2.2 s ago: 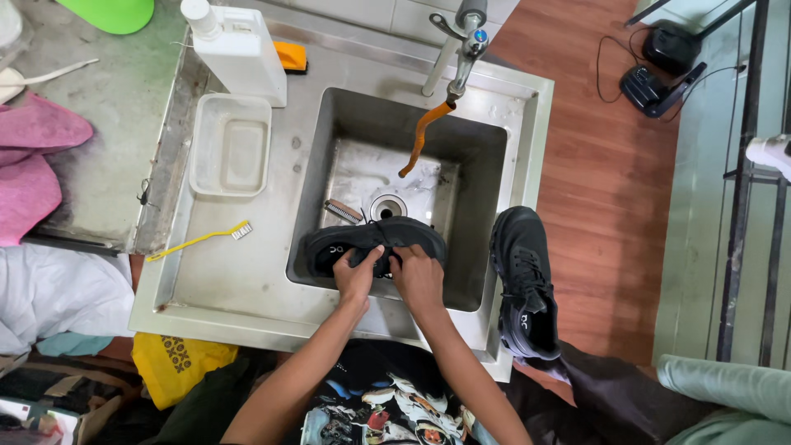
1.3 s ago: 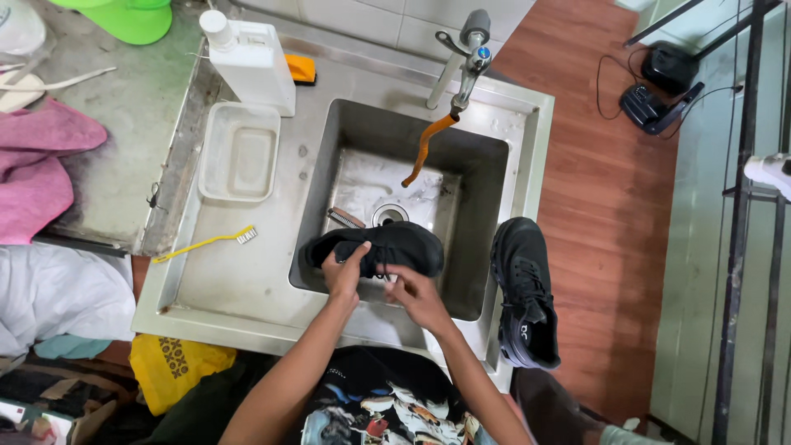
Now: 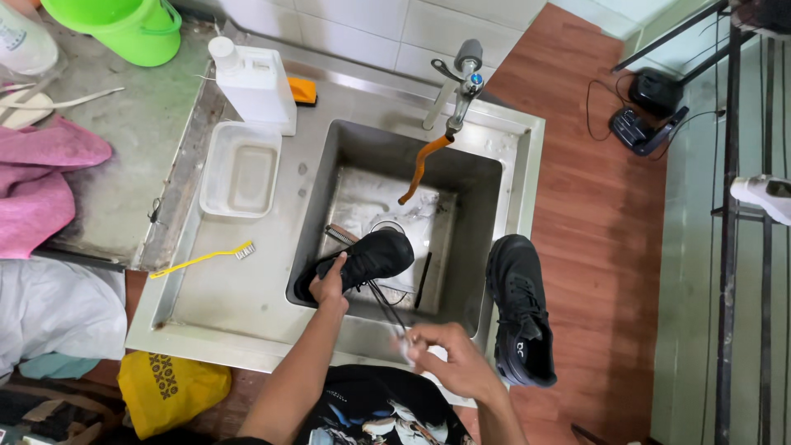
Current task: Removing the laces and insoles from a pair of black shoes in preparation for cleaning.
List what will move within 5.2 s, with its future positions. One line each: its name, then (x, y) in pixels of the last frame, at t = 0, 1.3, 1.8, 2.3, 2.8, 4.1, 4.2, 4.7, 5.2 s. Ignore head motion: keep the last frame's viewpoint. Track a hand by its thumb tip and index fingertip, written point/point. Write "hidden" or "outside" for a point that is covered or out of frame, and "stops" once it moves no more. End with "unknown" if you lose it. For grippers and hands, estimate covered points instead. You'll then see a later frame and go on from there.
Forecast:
black sneaker: (360, 263) (386, 247) (390, 260) (405, 257) (402, 272) (385, 269) (387, 271) (397, 279) (394, 275)
black shoelace: (384, 303) (402, 331) (403, 327) (409, 327) (412, 326) (397, 258) (397, 258) (416, 277) (427, 276)
left hand: (344, 254)/(331, 265) (394, 246)/(387, 256) (391, 254)/(386, 263) (395, 276)/(399, 247) (393, 265)/(403, 259) (377, 260)/(373, 252) (376, 259)/(376, 252) (383, 265)/(395, 269) (376, 263)/(393, 266)
right hand: (405, 349)/(396, 354) (407, 259)/(407, 259) (411, 274)/(409, 278) (417, 264)/(418, 266) (411, 268)/(412, 273) (404, 266)/(405, 257) (404, 264)/(407, 258) (421, 265)/(426, 286) (486, 228)/(478, 227)

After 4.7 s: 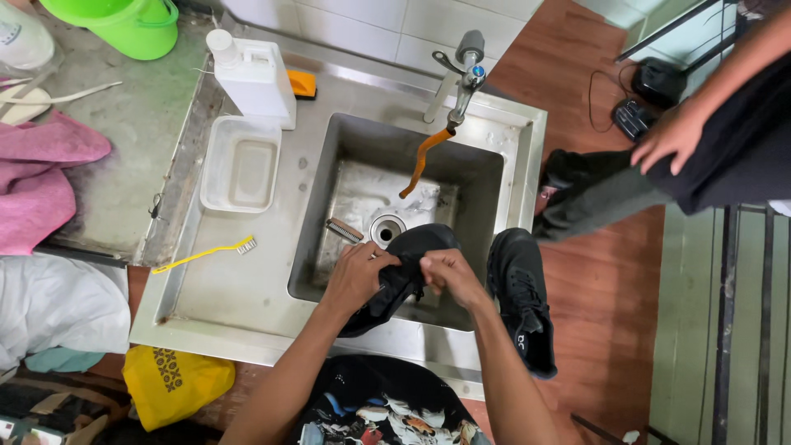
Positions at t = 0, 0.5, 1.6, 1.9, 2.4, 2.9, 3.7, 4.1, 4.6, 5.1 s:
black sneaker: (398, 274) (395, 271) (401, 277) (396, 273) (386, 271) (387, 273) (385, 277) (389, 283) (394, 267) (394, 256)
black shoelace: (417, 272) (428, 271) (477, 237) (421, 276) (427, 254) (411, 262) (398, 260) (390, 252) (412, 271) (420, 249)
left hand: (383, 260)/(395, 265) (377, 258)/(393, 262) (388, 265)/(401, 268) (380, 263)/(396, 261) (369, 261)/(385, 256) (373, 257)/(391, 253) (373, 262)/(384, 251) (383, 266)/(377, 272) (389, 244)/(388, 250) (397, 238)/(393, 249)
right hand: (421, 260)/(427, 282) (487, 223)/(479, 222) (500, 215)/(508, 200) (440, 263)/(443, 274) (465, 240)/(462, 245) (409, 254)/(412, 258) (394, 275)/(406, 256) (391, 254)/(390, 250) (402, 234)/(408, 222) (452, 214)/(446, 217)

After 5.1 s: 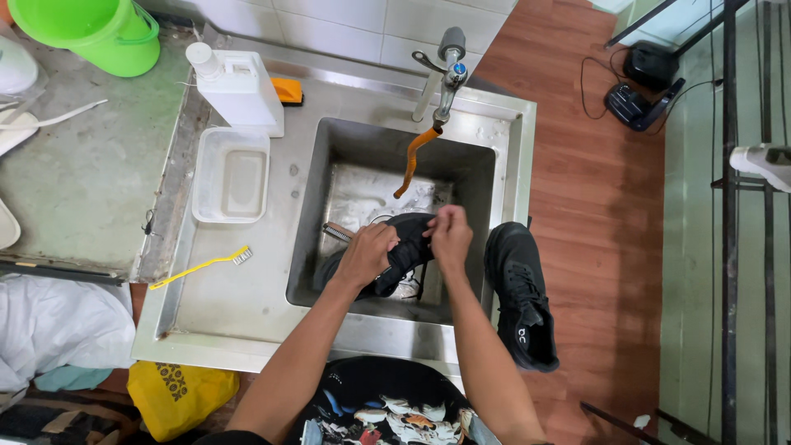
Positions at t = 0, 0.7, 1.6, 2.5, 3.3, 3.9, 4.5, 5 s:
black sneaker: (388, 256) (386, 258) (380, 273) (409, 273) (398, 257) (395, 261) stops
black shoelace: (415, 247) (410, 236) (406, 232) (422, 227) (408, 255) (404, 257) (403, 251) (399, 252)
left hand: (391, 238)/(387, 249) (393, 236)/(389, 249) (377, 258)/(366, 272) (400, 248)/(391, 272) (384, 242)/(368, 253) (381, 243)/(363, 253) (374, 242)/(358, 249) (381, 248)/(365, 256)
right hand: (445, 211)/(439, 214) (413, 235)/(416, 233) (405, 259)/(396, 250) (442, 195)/(446, 175) (426, 275)/(424, 264) (415, 276)/(422, 271) (429, 264)/(419, 267) (411, 263)/(410, 266)

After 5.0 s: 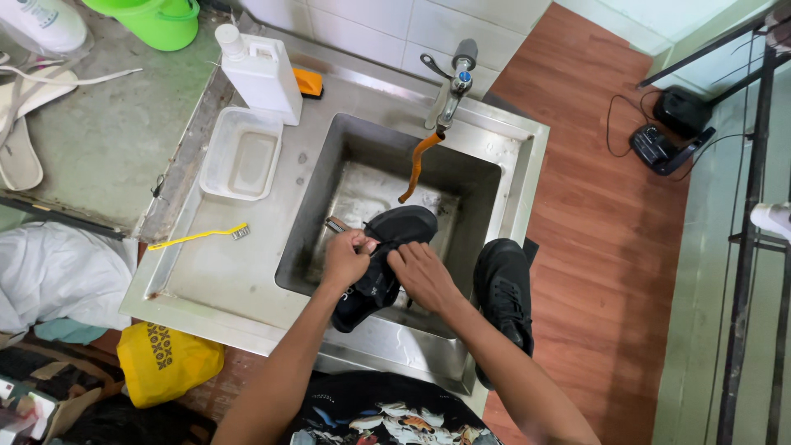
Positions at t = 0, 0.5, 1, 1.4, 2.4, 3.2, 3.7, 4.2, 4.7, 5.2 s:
black sneaker: (382, 263) (394, 273) (390, 275) (399, 269) (379, 257) (377, 245) (376, 250) (376, 254) (381, 256) (364, 230)
black shoelace: (389, 250) (405, 229) (395, 223) (420, 206) (540, 187) (540, 184) (539, 181) (538, 178) (520, 127) (493, 171)
left hand: (374, 244)/(357, 250) (388, 250)/(373, 264) (391, 256)/(385, 269) (409, 249)/(399, 259) (363, 247)/(363, 261) (350, 245)/(353, 258) (363, 245)/(354, 261) (354, 249)/(357, 264) (360, 249)/(357, 268) (340, 224)/(320, 244)
right hand: (399, 262)/(398, 265) (411, 246)/(414, 242) (406, 221)/(408, 230) (444, 197)/(438, 199) (716, 63)/(705, 75) (634, 148)/(620, 160) unknown

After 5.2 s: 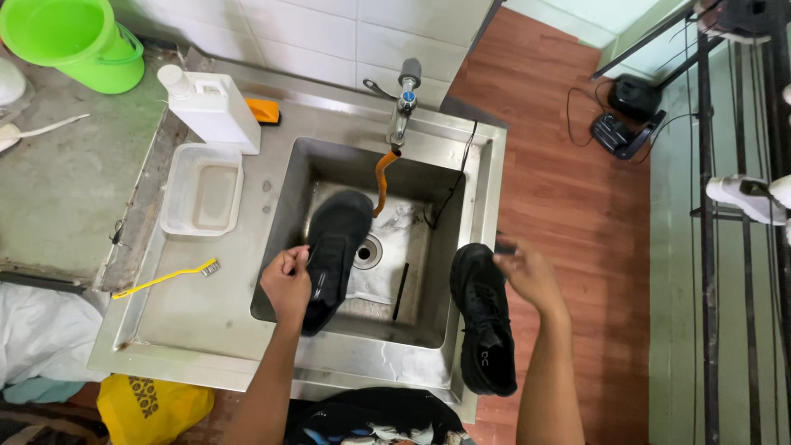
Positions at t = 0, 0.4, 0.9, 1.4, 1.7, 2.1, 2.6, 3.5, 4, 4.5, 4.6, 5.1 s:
black sneaker: (330, 256) (326, 258) (321, 267) (313, 270) stops
black sneaker: (483, 318) (479, 313) (474, 313) (453, 313) (448, 313) (440, 319) (448, 320) (369, 264) (378, 262) (356, 261) stops
black shoelace: (483, 310) (483, 310) (483, 310) (483, 310) (453, 300) (442, 304) (454, 312) (369, 258) (378, 253) (400, 257) (391, 272) (362, 251)
left hand: (308, 250)/(289, 274) (322, 252)/(314, 257) (310, 270)/(311, 262) (434, 333)/(442, 304) (422, 327)/(429, 314) (427, 332)/(431, 316) (428, 339)/(432, 321) (342, 284)/(348, 247) (343, 267)/(353, 231) (339, 277)/(336, 240) (338, 278)/(335, 241) (338, 274)/(327, 232)
right hand: (491, 257)/(498, 237) (497, 331)/(508, 312) (504, 343)/(505, 318) (461, 347)/(482, 347) (474, 319)/(478, 329) (456, 341)/(468, 331) (453, 355)/(470, 356) (379, 281)/(381, 276) (387, 259)/(387, 271) (457, 238)/(446, 241) (443, 238)/(434, 245) (415, 247)/(420, 253)

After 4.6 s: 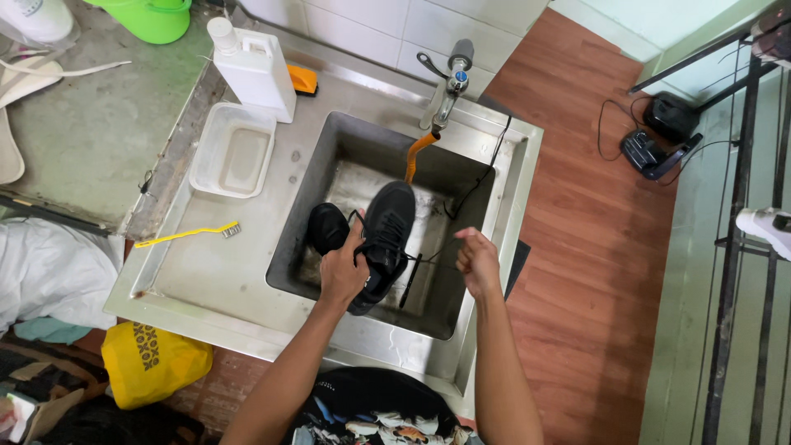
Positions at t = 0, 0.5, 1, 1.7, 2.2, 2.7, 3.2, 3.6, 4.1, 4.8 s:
black shoelace: (417, 253) (394, 226) (399, 232) (391, 233) (408, 239) (396, 236) (394, 244) (399, 246) (426, 238) (389, 240)
left hand: (359, 255)/(361, 217) (361, 250)/(355, 206) (364, 252)/(359, 213) (365, 258)/(381, 227) (364, 256)/(381, 223) (364, 255)/(376, 216) (354, 253)/(374, 218) (365, 257)/(380, 248) (361, 252)/(373, 239) (360, 251)/(373, 241)
right hand: (468, 229)/(458, 234) (439, 234)/(443, 241) (410, 242)/(411, 250) (395, 243)/(395, 240) (434, 234)/(429, 234) (394, 240)/(390, 238) (422, 241)/(434, 215) (404, 229)/(405, 232) (451, 212)/(454, 198) (396, 235)/(388, 231)

